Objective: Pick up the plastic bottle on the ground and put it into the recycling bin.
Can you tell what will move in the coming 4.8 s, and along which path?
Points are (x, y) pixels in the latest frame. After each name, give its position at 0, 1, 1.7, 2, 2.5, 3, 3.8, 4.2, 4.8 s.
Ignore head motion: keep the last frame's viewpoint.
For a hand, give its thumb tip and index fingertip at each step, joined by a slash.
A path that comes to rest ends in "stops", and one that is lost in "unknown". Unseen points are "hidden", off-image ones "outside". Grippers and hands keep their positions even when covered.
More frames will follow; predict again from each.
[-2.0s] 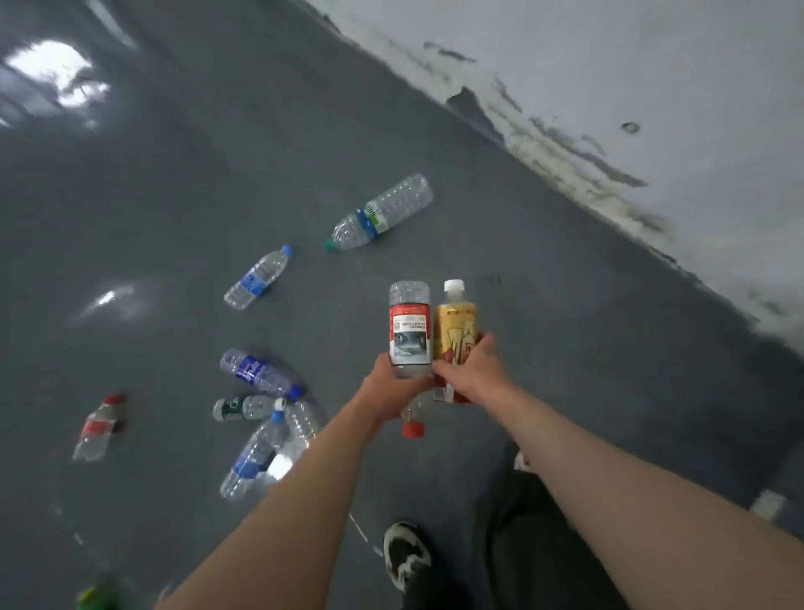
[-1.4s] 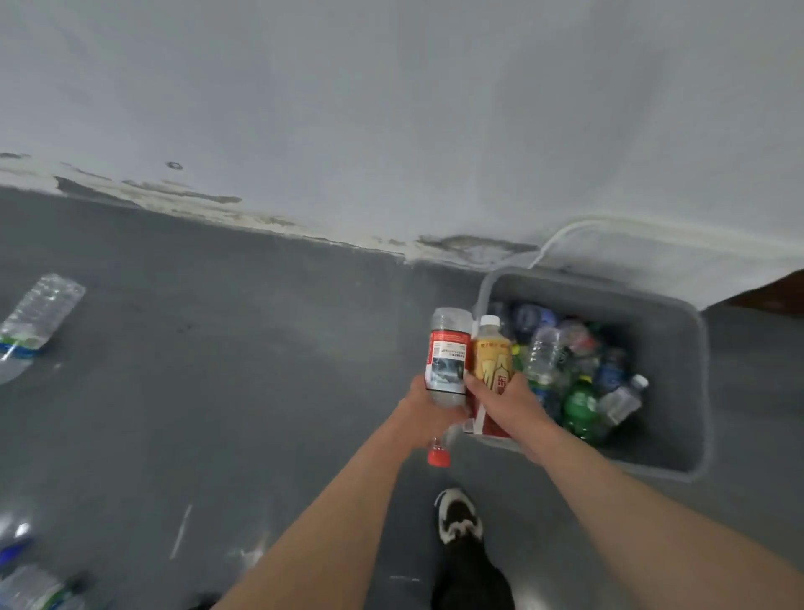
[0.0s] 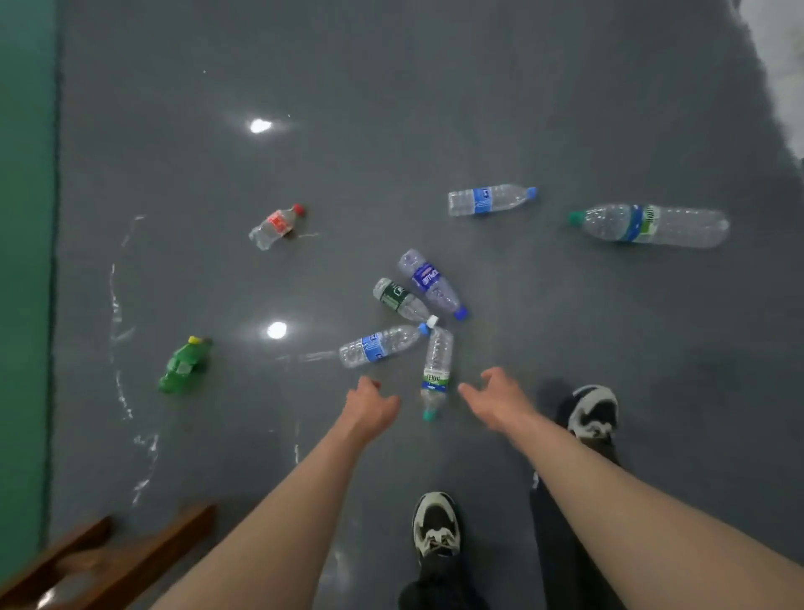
water bottle with light blue label and cap: (383, 343) (483, 338) outside outside outside stops
water bottle with green cap: (436, 371) (516, 369) outside outside outside stops
bottle with dark green label and white cap: (403, 302) (403, 302) (403, 302) (403, 302) (403, 302) (403, 302) (408, 302) (521, 311) outside
bottle with dark blue label and cap: (432, 283) (432, 283) (432, 283) (432, 283) (432, 283) (432, 283) (435, 290) (590, 320) outside
left hand: (393, 401)/(375, 387) (529, 347)/(486, 332) outside outside outside (430, 321)/(427, 329) (415, 270)/(409, 293) (582, 276)/(526, 295) outside
right hand: (459, 384)/(483, 377) (513, 337)/(537, 346) outside outside outside (529, 318)/(559, 307) (414, 283)/(434, 278) (576, 293)/(599, 290) outside

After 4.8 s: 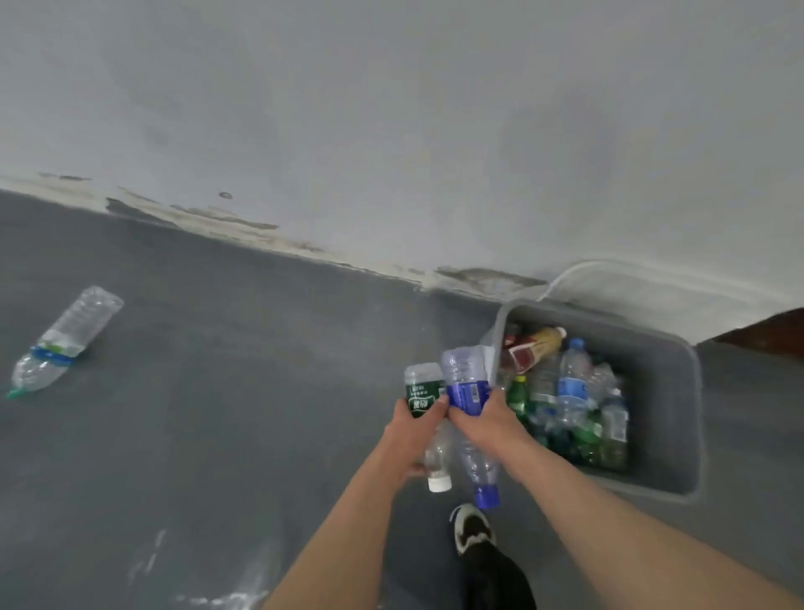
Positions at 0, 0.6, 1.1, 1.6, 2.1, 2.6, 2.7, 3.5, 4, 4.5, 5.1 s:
bottle with dark green label and white cap: (428, 421) (622, 441) stops
bottle with dark blue label and cap: (472, 421) (663, 412) hidden hidden hidden hidden hidden (654, 395) stops
water bottle with light blue label and cap: outside outside outside outside outside outside outside (523, 446) (525, 399) (537, 395) (537, 395)
large water bottle with green cap: (67, 338) (67, 338) (67, 338) (67, 338) (93, 331) (11, 389) (36, 404) (586, 485) (600, 385) (595, 340) (595, 340)
left hand: (448, 394)/(427, 402) (594, 394)/(570, 388) (133, 492)/(152, 486) outside outside outside outside (587, 461)/(547, 458) (574, 437)/(542, 428) (304, 542)/(314, 537) outside
right hand: (444, 404)/(473, 396) (660, 400)/(694, 394) (182, 452)/(206, 433) outside (78, 345)/(65, 332) outside outside (596, 451)/(625, 452) (618, 436)/(631, 424) (365, 487)/(379, 462) outside

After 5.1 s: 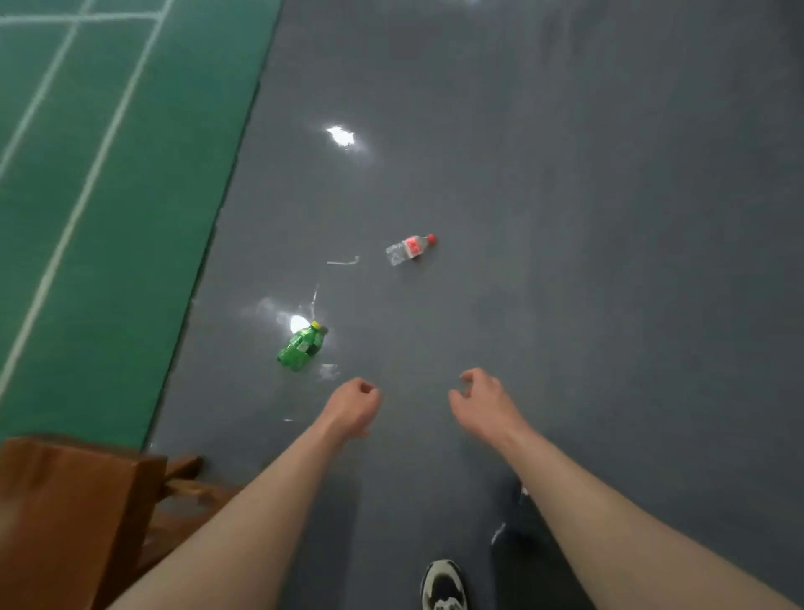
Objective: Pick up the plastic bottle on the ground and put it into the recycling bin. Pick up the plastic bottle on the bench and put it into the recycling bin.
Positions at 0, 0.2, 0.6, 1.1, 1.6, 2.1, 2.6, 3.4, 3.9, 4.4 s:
small green soda bottle with yellow cap: (301, 345) (301, 345) (299, 340) (346, 351) (461, 307) outside outside hidden hidden hidden
small clear cola bottle with red label: (410, 249) (410, 249) (407, 246) (435, 321) (497, 334) outside outside hidden hidden hidden
left hand: (374, 393)/(379, 397) (322, 355)/(319, 356) (302, 348)/(282, 335) (355, 349)/(339, 346) (474, 307)/(467, 299) outside outside outside outside outside
right hand: (455, 392)/(467, 381) (408, 328)/(421, 317) (395, 263)/(397, 238) (401, 307)/(419, 300) (477, 276)/(510, 279) outside outside outside outside outside

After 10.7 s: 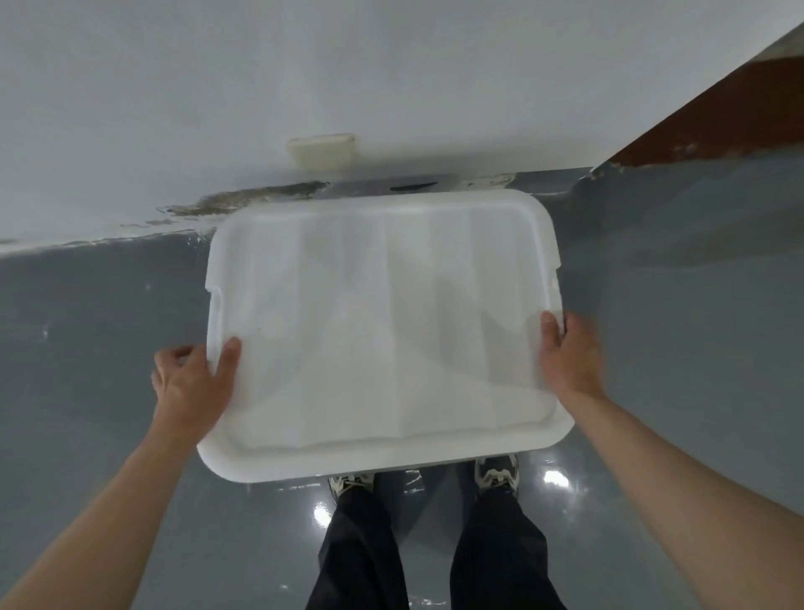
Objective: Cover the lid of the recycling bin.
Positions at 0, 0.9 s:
left hand: (236, 340)/(225, 369) (270, 384)/(195, 343)
right hand: (550, 314)/(551, 325) (516, 337)/(581, 314)

